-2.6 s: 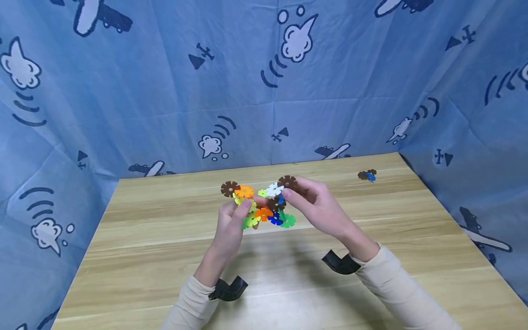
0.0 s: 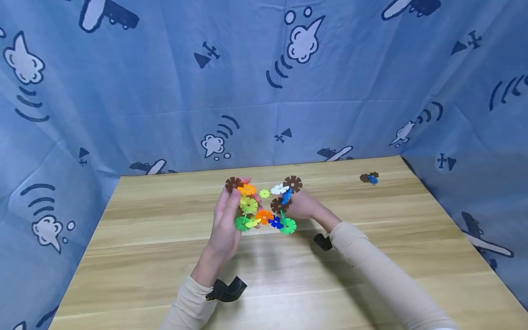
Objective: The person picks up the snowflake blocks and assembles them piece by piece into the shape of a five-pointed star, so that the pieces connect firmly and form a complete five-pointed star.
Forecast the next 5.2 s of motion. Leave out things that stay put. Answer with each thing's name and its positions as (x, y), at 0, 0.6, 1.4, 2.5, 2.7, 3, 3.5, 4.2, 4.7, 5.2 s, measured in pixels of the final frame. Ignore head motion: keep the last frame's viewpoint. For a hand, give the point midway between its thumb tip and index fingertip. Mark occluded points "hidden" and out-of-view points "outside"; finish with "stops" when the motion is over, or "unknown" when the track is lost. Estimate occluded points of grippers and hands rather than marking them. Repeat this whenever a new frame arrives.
multicolored snowflake block assembly: (259, 209) (261, 208) (262, 208) (267, 209) stops
single brown snowflake block: hidden (284, 171) (272, 190) (274, 188) (273, 187) (272, 186) (276, 186) (281, 192) (279, 193) (275, 192)
green, brown, blue and white snowflake chain: (285, 202) (288, 201) (288, 207) (293, 208) (293, 209) (292, 209) (294, 210) (298, 209) stops
left hand: (254, 184) (260, 182) (262, 182) (269, 192) (271, 197) (270, 196) (273, 193) (276, 187) (273, 188) (268, 186)
right hand: (291, 203) (295, 167) (284, 191) (285, 189) (285, 186) (284, 185) (285, 186) (288, 178) (326, 147) (367, 161)

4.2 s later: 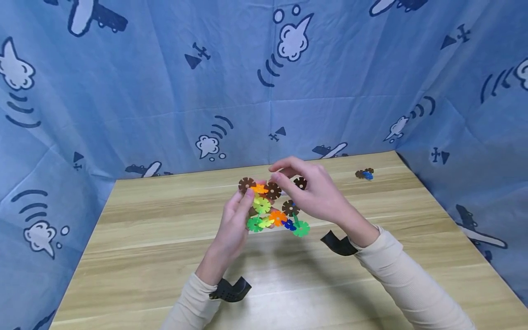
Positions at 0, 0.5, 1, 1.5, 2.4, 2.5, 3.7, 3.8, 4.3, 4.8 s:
single brown snowflake block: (273, 191) (271, 191) (267, 191) (271, 193) (272, 196) (271, 196) (266, 198) stops
small brown and blue snowflake cluster: (365, 173) (365, 173) (365, 173) (344, 165) (312, 153) (298, 163) (282, 178) (282, 178) (282, 179) (282, 183)
green, brown, blue and white snowflake chain: (291, 207) (292, 206) (289, 204) (293, 206) (292, 210) (292, 209) (291, 213) (290, 213) (290, 211) (303, 240)
left hand: (268, 185) (265, 187) (261, 184) (265, 187) (272, 193) (273, 195) (268, 198) stops
right hand: (280, 176) (317, 144) (361, 157) (370, 177) (313, 155) (300, 164) (282, 182) (282, 183) (283, 184) (282, 188)

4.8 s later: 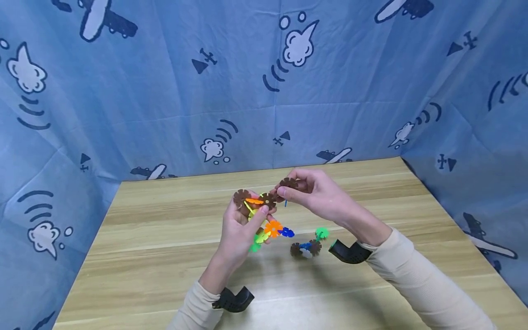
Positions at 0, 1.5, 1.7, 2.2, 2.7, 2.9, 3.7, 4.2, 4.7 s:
multicolored snowflake block assembly: (264, 221) (261, 223) (259, 222) (255, 218) (256, 219) (254, 218) (257, 216) (257, 214) (252, 210)
single brown snowflake block: (268, 201) (270, 203) (267, 202) (260, 196) (262, 198) (260, 197) (262, 195) (262, 193) (256, 189)
small brown and blue snowflake cluster: (286, 187) (282, 192) (280, 190) (275, 181) (277, 183) (276, 182) (279, 180) (278, 177) (272, 173)
green, brown, blue and white snowflake chain: (309, 247) (309, 247) (309, 247) (309, 247) (305, 241) (306, 229) (309, 203) (305, 204) (302, 205)
left hand: (274, 204) (266, 198) (264, 198) (259, 194) (260, 195) (259, 194) (261, 192) (259, 190) (254, 186)
right hand: (286, 192) (285, 186) (287, 183) (308, 232) (314, 245) (312, 232) (324, 201) (321, 205) (318, 205)

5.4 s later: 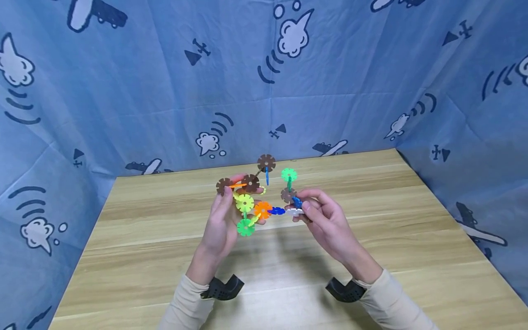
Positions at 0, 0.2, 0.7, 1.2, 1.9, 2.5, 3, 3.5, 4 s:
multicolored snowflake block assembly: (247, 204) (248, 204) (249, 205) (242, 200) (242, 199) (238, 199) (237, 199) (238, 199) (244, 201)
single brown snowflake block: (251, 183) (252, 184) (253, 186) (245, 180) (245, 178) (241, 179) (240, 179) (241, 179) (247, 182)
small brown and blue snowflake cluster: (266, 167) (268, 168) (269, 169) (261, 164) (260, 162) (256, 163) (254, 162) (255, 162) (262, 167)
green, brown, blue and white snowflake chain: (293, 198) (292, 199) (290, 199) (300, 207) (302, 210) (309, 212) (310, 201) (310, 201) (307, 198)
left hand: (247, 180) (248, 180) (249, 181) (241, 178) (241, 176) (237, 176) (235, 176) (235, 176) (243, 179)
right hand: (309, 202) (308, 200) (306, 201) (314, 202) (313, 202) (325, 202) (326, 191) (323, 206) (316, 195)

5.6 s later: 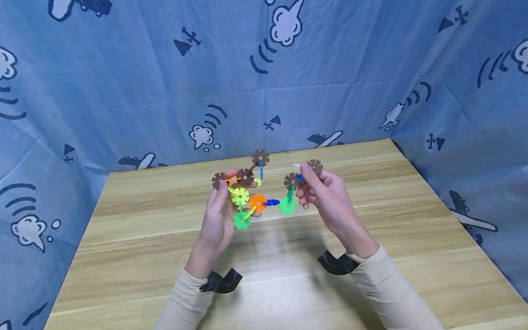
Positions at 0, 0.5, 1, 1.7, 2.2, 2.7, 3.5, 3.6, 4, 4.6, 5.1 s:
small brown and blue snowflake cluster: (260, 161) (264, 162) (260, 159) (260, 160) (257, 158) (263, 160) (269, 166) (270, 168) (269, 166) (268, 166) (265, 165)
green, brown, blue and white snowflake chain: (295, 182) (295, 182) (289, 196) (287, 195) (292, 190) (297, 185) (293, 185) (293, 186) (291, 191) (296, 196) (291, 207)
right hand: (309, 176) (307, 175) (299, 190) (298, 195) (299, 197) (305, 191) (302, 190) (303, 191) (300, 197) (303, 201) (303, 209)

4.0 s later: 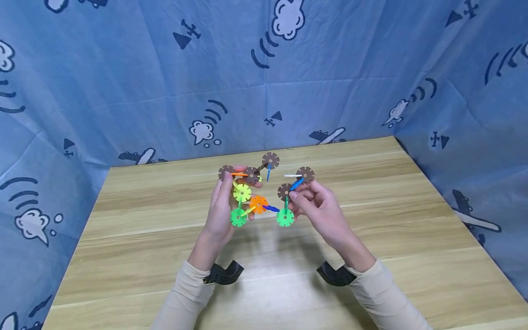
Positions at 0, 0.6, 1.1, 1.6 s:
green, brown, blue and white snowflake chain: (291, 189) (296, 194) (291, 205) hidden
right hand: (301, 195) (304, 199) (303, 208) unknown

